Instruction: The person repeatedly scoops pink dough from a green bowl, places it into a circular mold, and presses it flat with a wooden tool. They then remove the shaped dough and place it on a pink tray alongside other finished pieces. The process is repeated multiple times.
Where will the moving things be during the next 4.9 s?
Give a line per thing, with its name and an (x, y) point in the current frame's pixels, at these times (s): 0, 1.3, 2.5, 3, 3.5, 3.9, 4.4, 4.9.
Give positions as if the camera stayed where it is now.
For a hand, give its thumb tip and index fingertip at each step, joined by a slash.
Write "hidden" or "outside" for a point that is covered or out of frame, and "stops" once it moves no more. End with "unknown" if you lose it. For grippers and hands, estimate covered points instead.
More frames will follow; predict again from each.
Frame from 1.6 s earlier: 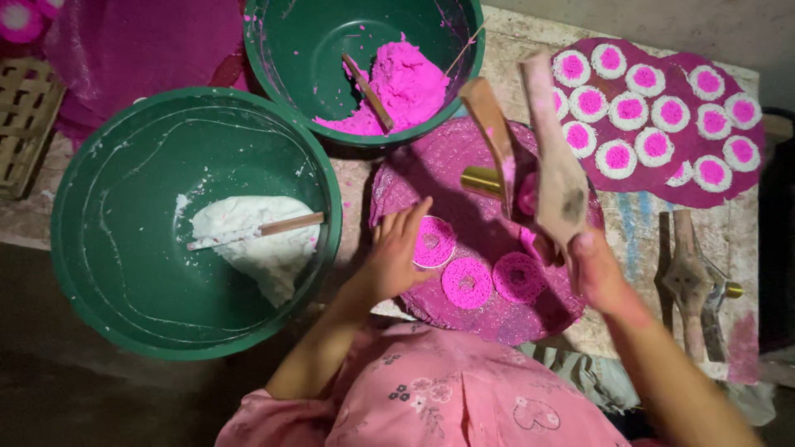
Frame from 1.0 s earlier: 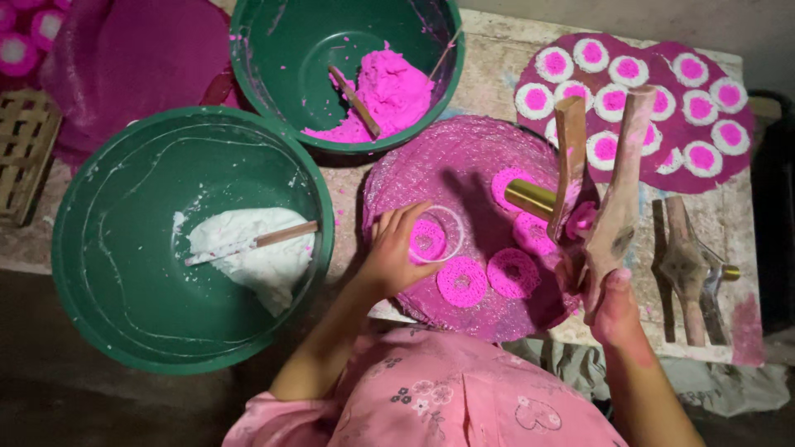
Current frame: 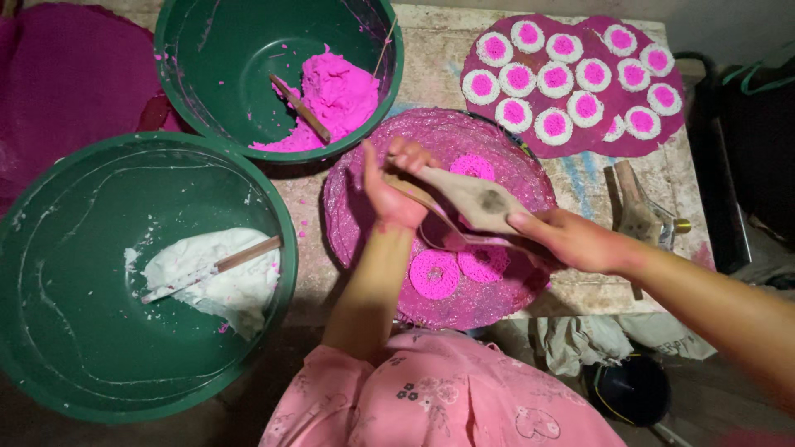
wooden dough press with pink stains: (478, 209) (475, 191) (597, 224) (606, 224) (526, 201) (435, 335) (207, 242) (160, 56)
white ring mold: hidden (444, 226) (448, 223) (448, 223) (410, 191) (382, 166) stops
wooden spatula with pink dough: (301, 109) (301, 109) (301, 109) (301, 109) (301, 109) (301, 109) (301, 109) (313, 91)
left hand: (362, 139)/(393, 155) (378, 139)/(399, 147) (433, 220)/(437, 205) (455, 251)/(448, 184) (441, 221)/(428, 142) (408, 347)/(428, 324) (207, 250)/(219, 254) (192, 90)/(198, 103)
right hand: (516, 219)/(532, 261) (508, 204)/(520, 214) (621, 262)/(568, 262) (627, 263)/(574, 260) (534, 262)/(523, 259) (468, 345)/(461, 274) (399, 302)/(425, 268) (220, 26)/outside

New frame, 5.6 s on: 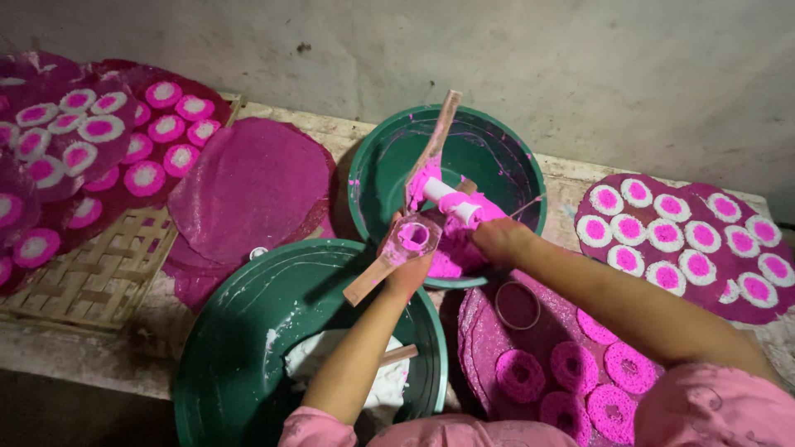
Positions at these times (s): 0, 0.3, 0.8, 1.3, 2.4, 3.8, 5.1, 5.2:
wooden dough press with pink stains: (416, 217) (412, 215) (410, 211) (443, 245) (433, 231) (414, 195) (520, 253) (515, 269)
wooden spatula with pink dough: (470, 221) (471, 256) (508, 242) (467, 250) (449, 235) (493, 206) hidden hidden
pink dough: (462, 242) (472, 238) (471, 237) (468, 226) (459, 226) (470, 232) stops
left hand: (440, 229)/(417, 220) (437, 221)/(416, 208) (435, 217)/(420, 184) (457, 261)/(458, 236) (455, 238)/(450, 201) (445, 204)/(441, 180) (489, 300)/(518, 277) (488, 317)/(501, 276)
right hand: (468, 244)/(470, 243) (473, 275)/(476, 270) (551, 269)/(533, 254) (495, 275)/(478, 255) (477, 256)/(475, 251) (548, 238)/(545, 220) (594, 206)/(519, 168) (618, 237)/(550, 186)

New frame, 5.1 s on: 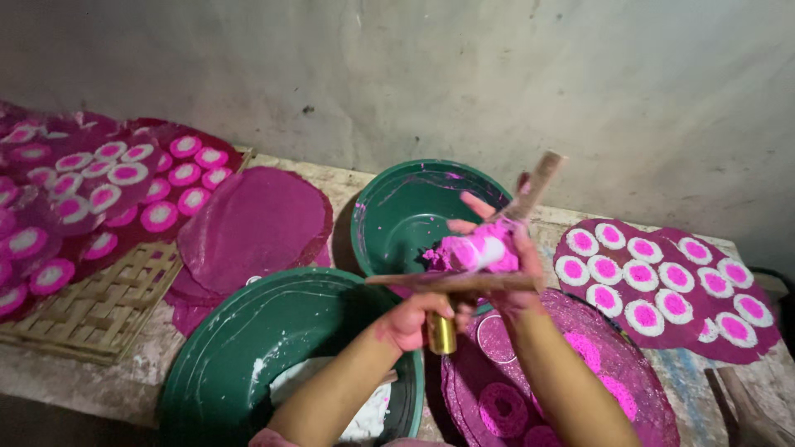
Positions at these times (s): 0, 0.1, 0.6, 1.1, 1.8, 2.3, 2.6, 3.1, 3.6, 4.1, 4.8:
wooden dough press with pink stains: (472, 267) (467, 280) (464, 437) (589, 374) (739, 434) (699, 442) outside outside (582, 404) (560, 404) (551, 410)
white ring mold: (498, 338) (498, 338) (498, 338) (498, 338) (498, 338) (501, 409) (513, 429) stops
round pink mesh tray: (559, 379) (559, 379) (559, 379) (559, 379) (572, 414) stops
left hand: (448, 312)/(476, 292) (449, 329)/(462, 293) outside/(461, 399) (538, 390)/(528, 352) (480, 413)/(466, 391) outside/(513, 438) outside (514, 407)/(548, 359) (479, 354)/(498, 326) (458, 351)/(471, 336) (454, 344)/(470, 340)
right hand: (523, 221)/(468, 195) (534, 240)/(487, 206) outside outside/(585, 417) outside outside outside outside (644, 422)/outside (609, 430)/outside (594, 442)/outside

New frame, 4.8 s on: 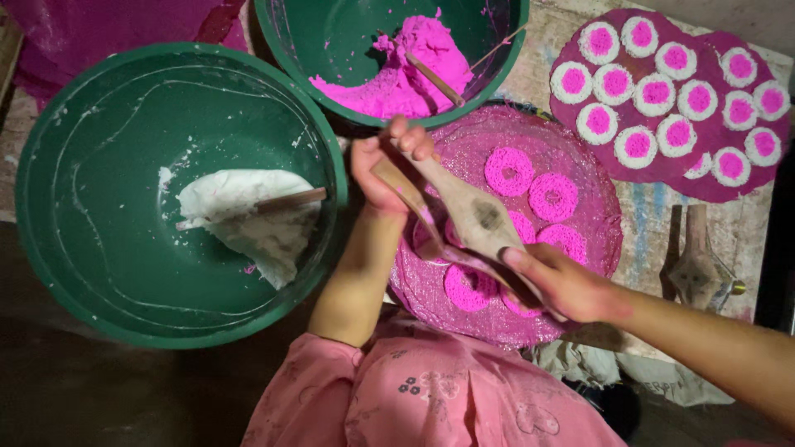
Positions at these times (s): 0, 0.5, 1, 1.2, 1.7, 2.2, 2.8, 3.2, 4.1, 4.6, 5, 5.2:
wooden dough press with pink stains: (475, 223) (604, 253) (647, 286) (660, 296) (669, 299) (649, 301) (513, 254) (466, 209) (481, 211) (631, 171) (752, 260) (701, 305)
white ring mold: (435, 241) (439, 239) (457, 219) (464, 179) (455, 202) (457, 215) (445, 229) (445, 229) (445, 229) (450, 224) (442, 221) (384, 250)
left hand: (373, 144)/(393, 140) (440, 257)/(436, 194) (456, 254)/(449, 175) (461, 202)/(451, 136) (414, 236)/(392, 188) (459, 245)/(449, 170) (403, 140)/(467, 122) (345, 120)/(372, 139) (385, 123)/(403, 141) (447, 245)/(449, 175) (438, 252)/(421, 188) (392, 275)/(356, 217)
right hand: (512, 256)/(510, 292) (657, 311)/(599, 289) (678, 358)/(582, 311) (687, 371)/(590, 314) (687, 371)/(603, 300) (663, 371)/(579, 308) (559, 273)/(525, 302) (497, 231)/(495, 258) (513, 230)/(519, 253) (669, 234)/(620, 230) (726, 318)/(672, 278) (657, 325)/(677, 337)

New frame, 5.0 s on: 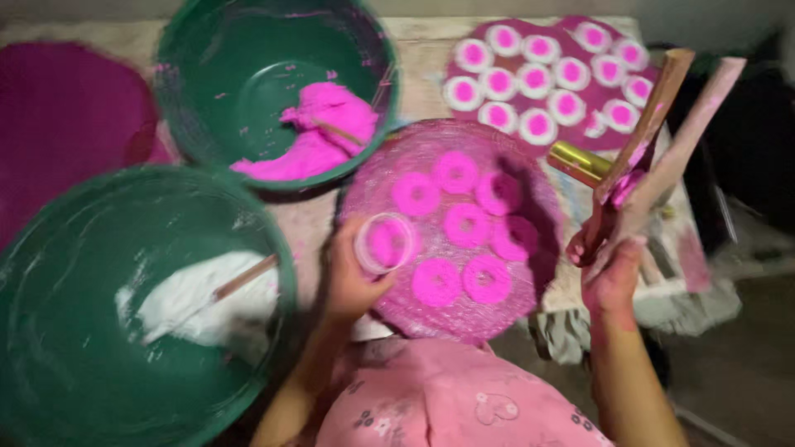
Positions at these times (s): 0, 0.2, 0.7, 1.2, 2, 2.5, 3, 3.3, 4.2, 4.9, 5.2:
wooden dough press with pink stains: (631, 186) (635, 235) (602, 249) (577, 257) stops
wooden dough press with white residue: (652, 205) (652, 205) (652, 205) (679, 200) (412, 219) (435, 242) (462, 266) (455, 259) (511, 256) (502, 206) (505, 198)
white ring mold: (385, 243) (345, 287) (327, 302) hidden hidden hidden (323, 303) stops
left hand: (396, 271)/(360, 221) (363, 306)/(314, 267) (354, 311)/(301, 275) (393, 286)/(385, 259) (299, 169)/(331, 177) (316, 189)/(348, 192) (364, 203)/(388, 215) (358, 190)/(390, 206) (429, 176)/(451, 195) (420, 128)/(434, 148) (437, 132)/(478, 157)
right hand: (642, 240)/(596, 223) (608, 267)/(631, 272) (596, 253)/(633, 257) (646, 239)/(658, 225) (446, 227)/(455, 238) (475, 245)/(480, 288) (500, 277)/(505, 296) (498, 274)/(495, 283) (548, 272)/(553, 291) (532, 218)/(537, 230) (534, 216)/(539, 236)

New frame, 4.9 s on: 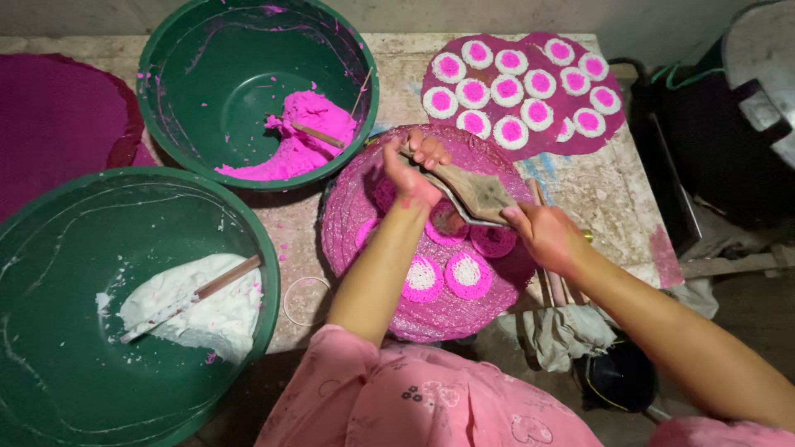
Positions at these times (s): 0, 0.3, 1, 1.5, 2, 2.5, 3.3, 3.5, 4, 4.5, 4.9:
wooden dough press with white residue: (478, 199) (480, 191) (517, 160) (275, 372) (145, 355) (85, 289) outside outside outside outside (36, 342)
wooden spatula with white dough: (194, 298) (194, 298) (194, 298) (194, 298) (194, 298) (194, 298) (115, 282) (97, 307) (156, 321) (203, 339) (83, 296)
white dough: (199, 304) (199, 304) (199, 304) (199, 304) (199, 304) (199, 304) (199, 304) (199, 304) (183, 293) (170, 314) (97, 341)
left hand: (397, 125)/(410, 143) (413, 129)/(453, 152) (418, 232)/(430, 178) (271, 383)/(295, 343) (99, 354)/(109, 330) (101, 333)/(131, 331) (13, 367)/outside (14, 365)/outside (7, 365)/outside outside (62, 351)/(9, 320)
right hand: (507, 210)/(513, 222) (508, 206)/(514, 227) (526, 201)/(510, 196) (316, 355)/(300, 287) (247, 340)/(259, 318) (97, 239)/(39, 215) (156, 278)/(155, 263) (127, 296)/(127, 292) (187, 323)/(177, 309) (237, 332)/(217, 331) (109, 280)/(117, 274)

